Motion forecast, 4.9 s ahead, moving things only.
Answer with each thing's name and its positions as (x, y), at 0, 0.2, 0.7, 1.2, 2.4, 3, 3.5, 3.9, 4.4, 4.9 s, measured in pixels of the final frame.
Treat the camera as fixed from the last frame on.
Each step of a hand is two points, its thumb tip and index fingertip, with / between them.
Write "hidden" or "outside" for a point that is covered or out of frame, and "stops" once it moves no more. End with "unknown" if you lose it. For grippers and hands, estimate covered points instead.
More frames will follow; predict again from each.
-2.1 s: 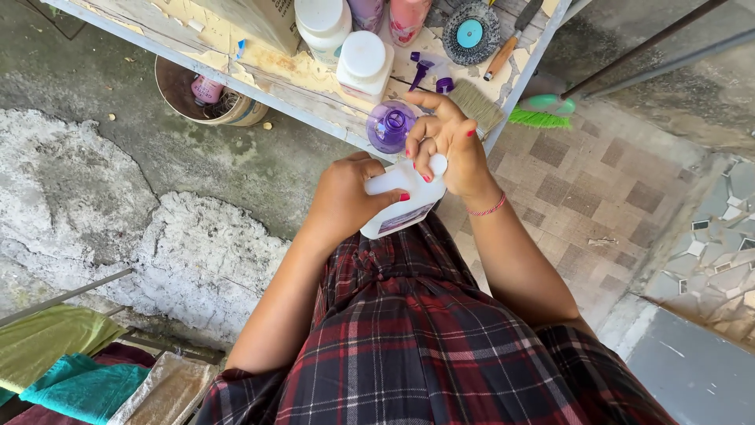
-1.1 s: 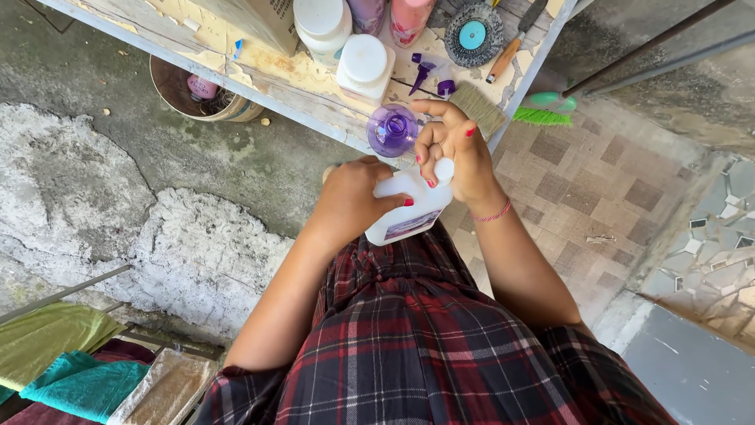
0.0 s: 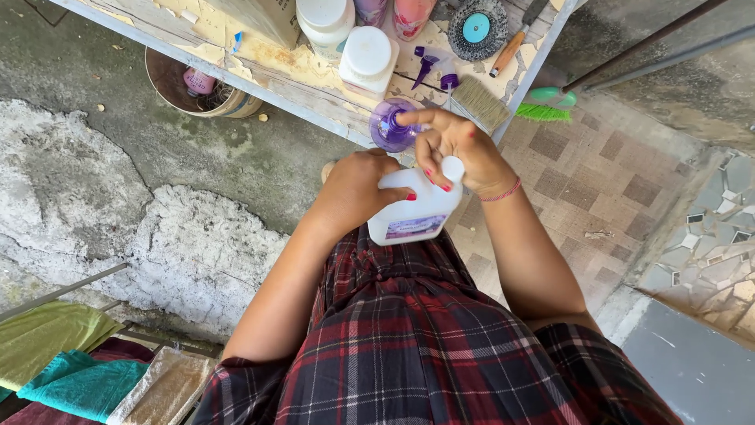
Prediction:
translucent white jug with pink label: (414, 205) (416, 206) (412, 202) (415, 204) (413, 210) (429, 205) (459, 188) (457, 195) (451, 191) (452, 189)
white screw cap: (452, 168) (449, 162) (436, 159) (448, 162) (469, 111) (462, 111) stops
small translucent inner plug: hidden hidden hidden hidden (443, 174) (451, 165) (483, 166) (476, 160) (467, 153) (457, 145)
left hand: (411, 199)/(399, 178) (413, 195)/(399, 178) (415, 195)/(395, 176) (412, 199)/(394, 179) (410, 205)/(392, 188) (425, 208)/(398, 200) (455, 215)/(437, 193) (457, 223)/(439, 201) (457, 217)/(434, 204) (453, 212)/(429, 204)
right hand: (475, 125)/(402, 124) (502, 110)/(419, 99) (440, 126)/(429, 102) (463, 141)/(410, 115) (484, 83)/(467, 68) (527, 135)/(507, 98) (542, 193)/(520, 133) (502, 163)/(460, 141) (483, 171)/(447, 154) (504, 142)/(449, 143)

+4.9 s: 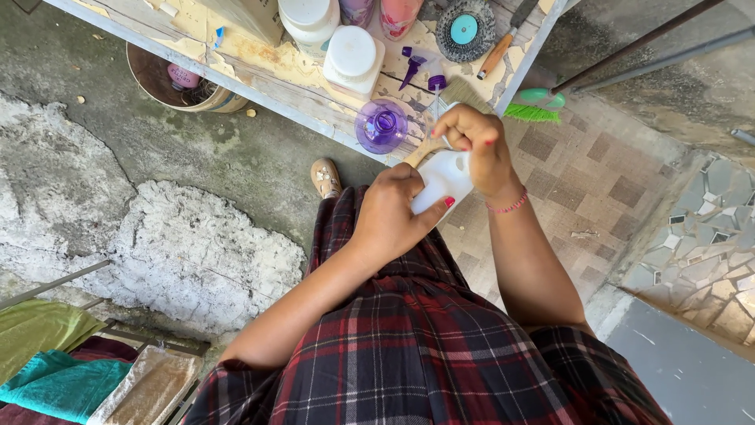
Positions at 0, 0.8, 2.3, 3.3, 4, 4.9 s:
translucent white jug with pink label: (444, 184) (433, 185) (443, 159) (442, 148) stops
small translucent inner plug: (448, 141) (418, 130) hidden hidden hidden hidden
left hand: (444, 207)/(420, 199) (434, 194)/(414, 196) (397, 163)/(414, 166) (391, 155)/(411, 158) (391, 154)/(415, 155) (391, 156)/(416, 153)
right hand: (496, 136)/(441, 139) (521, 119)/(485, 113) (527, 109)/(499, 95) (486, 83)/(489, 73) (478, 80)/(486, 68) (471, 79)/(484, 66)

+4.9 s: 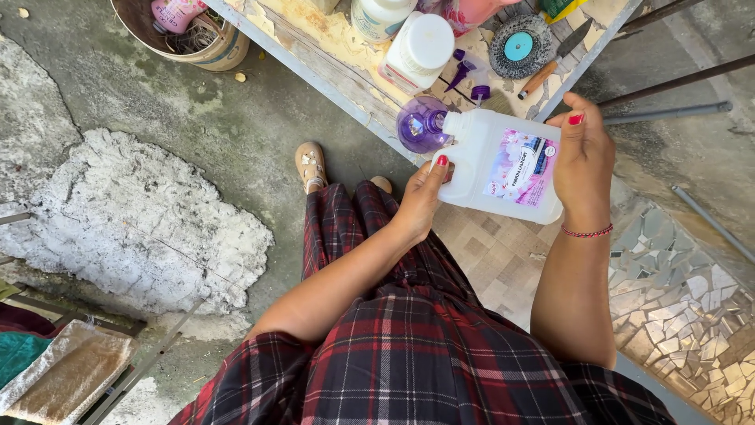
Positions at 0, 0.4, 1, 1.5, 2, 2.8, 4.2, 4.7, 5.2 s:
left hand: (442, 161)/(460, 163) (442, 160)/(461, 165) (443, 160)/(461, 166) (444, 161)/(461, 166) (445, 161)/(463, 166) (444, 160)/(461, 167) (442, 162)/(463, 169) (442, 162)/(459, 173) (440, 163)/(453, 181)
right hand: (575, 111)/(567, 98) (575, 109)/(568, 97) (576, 107)/(571, 96) (575, 107)/(573, 95) (574, 107)/(577, 93) (572, 106)/(575, 91) (561, 103)/(577, 90) stops

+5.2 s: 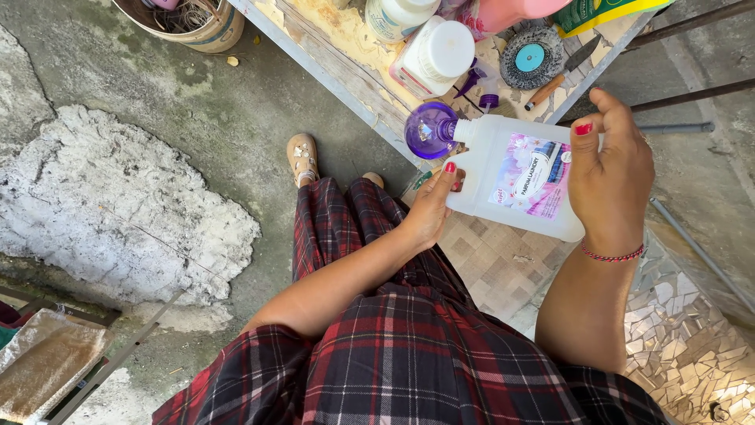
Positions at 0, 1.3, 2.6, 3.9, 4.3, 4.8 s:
left hand: (448, 167)/(458, 185) (446, 165)/(451, 191) (445, 164)/(456, 190) (440, 162)/(469, 168) (442, 161)/(459, 183) (452, 164)/(459, 184)
right hand: (579, 117)/(596, 102) (564, 116)/(595, 86) (539, 115)/(592, 58) (543, 122)/(592, 54) (564, 125)/(608, 62) (595, 142)/(605, 104)

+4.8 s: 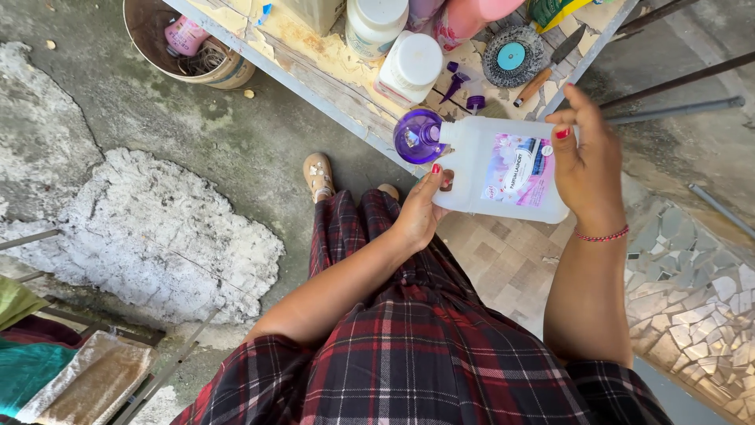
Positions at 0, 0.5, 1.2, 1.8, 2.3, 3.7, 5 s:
translucent white jug with pink label: (503, 169) (490, 181) (433, 199) (408, 190) (430, 197) (464, 214) (467, 211)
white screw cap: hidden (497, 128) (497, 128) (497, 130) (493, 132) (533, 197) (522, 182)
left hand: (434, 167)/(444, 185) (459, 179)/(462, 168) (418, 214)/(412, 213) (391, 210)/(383, 206) (420, 207)/(411, 205) (469, 214)/(461, 197) (474, 204)/(461, 194)
right hand: (555, 127)/(568, 88) (557, 166)/(542, 140) (527, 153)/(509, 138) (470, 156)/(476, 133) (503, 125)/(509, 107) (579, 209)/(507, 173) (576, 215)/(537, 160)

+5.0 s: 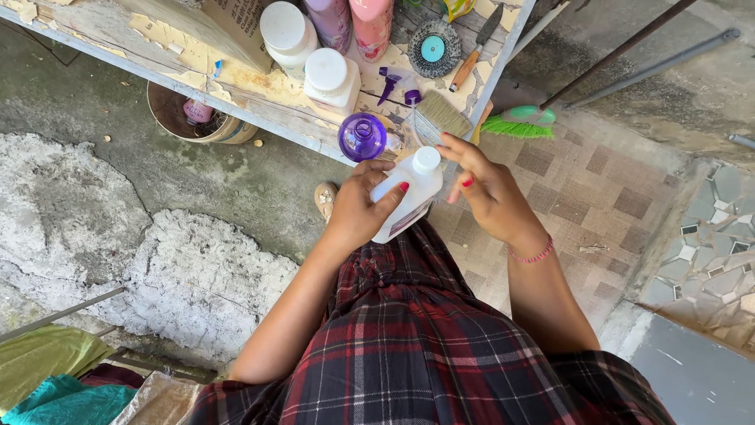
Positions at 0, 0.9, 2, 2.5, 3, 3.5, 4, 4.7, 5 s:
translucent white jug with pink label: (405, 198) (405, 198) (378, 182) (301, 132) (260, 59) (224, 31) stops
white screw cap: (427, 159) (427, 164) (403, 171) (315, 109) (276, 35) outside stops
left hand: (403, 190)/(397, 184) (405, 192)/(400, 187) (382, 198)/(368, 192) (311, 160)/(304, 155) (275, 97)/(263, 82) (258, 82)/(213, 37) (352, 143)/(317, 107) (390, 145)/(364, 100) (388, 143)/(360, 99)
right hand: (464, 176)/(445, 136) (464, 165)/(438, 132) (469, 132)/(405, 151) (433, 93)/(381, 97) (404, 76)/(368, 83) (414, 76)/(378, 83) (479, 73)/(468, 74) (407, 85)/(414, 84) (406, 83)/(416, 85)

